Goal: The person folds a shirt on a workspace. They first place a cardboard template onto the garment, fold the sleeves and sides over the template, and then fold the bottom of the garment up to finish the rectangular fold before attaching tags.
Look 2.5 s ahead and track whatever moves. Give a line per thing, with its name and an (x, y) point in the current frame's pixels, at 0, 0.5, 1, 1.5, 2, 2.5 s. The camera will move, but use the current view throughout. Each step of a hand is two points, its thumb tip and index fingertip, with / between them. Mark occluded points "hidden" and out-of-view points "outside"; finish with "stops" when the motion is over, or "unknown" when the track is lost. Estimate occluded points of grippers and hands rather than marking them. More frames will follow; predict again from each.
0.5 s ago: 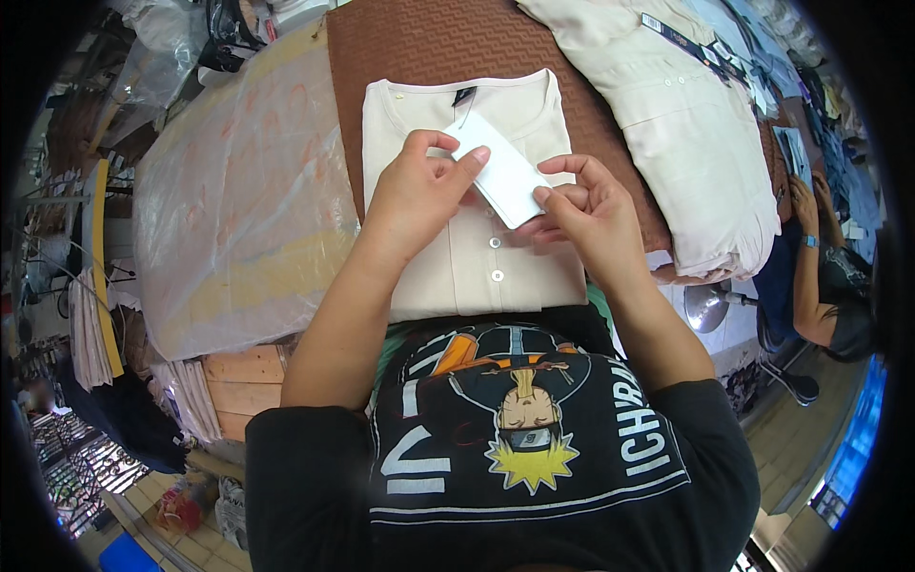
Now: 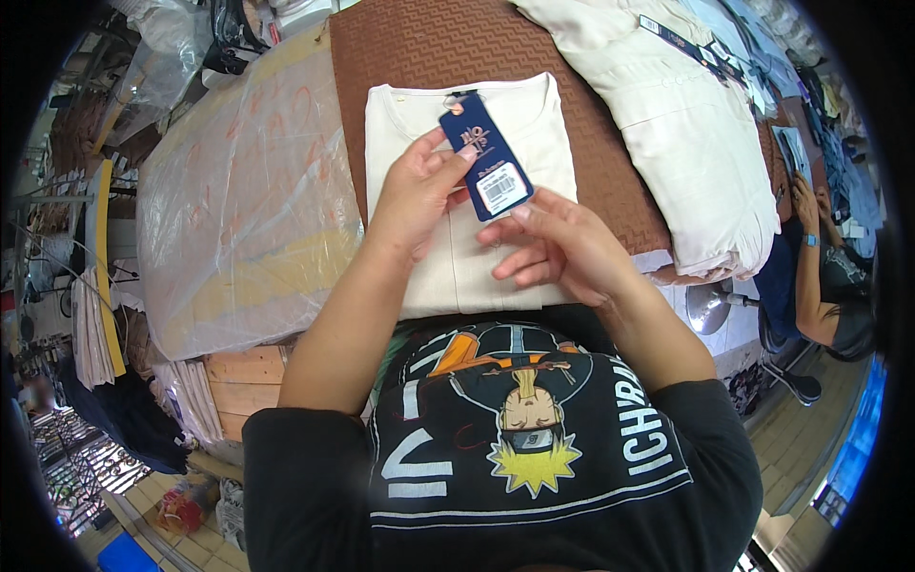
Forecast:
navy hang tag with white back: (486, 157) (465, 186) stops
left hand: (470, 151)/(460, 135) (391, 117)/(373, 101) (372, 95)/(358, 116) (370, 100)/(373, 114) (381, 90)/(370, 104) (375, 88)/(373, 100)
right hand: (520, 215)/(500, 200) (587, 108)/(585, 93) (551, 84)/(550, 81) (538, 71)/(541, 73) (410, 101)/(411, 92) (467, 47)/(472, 34)

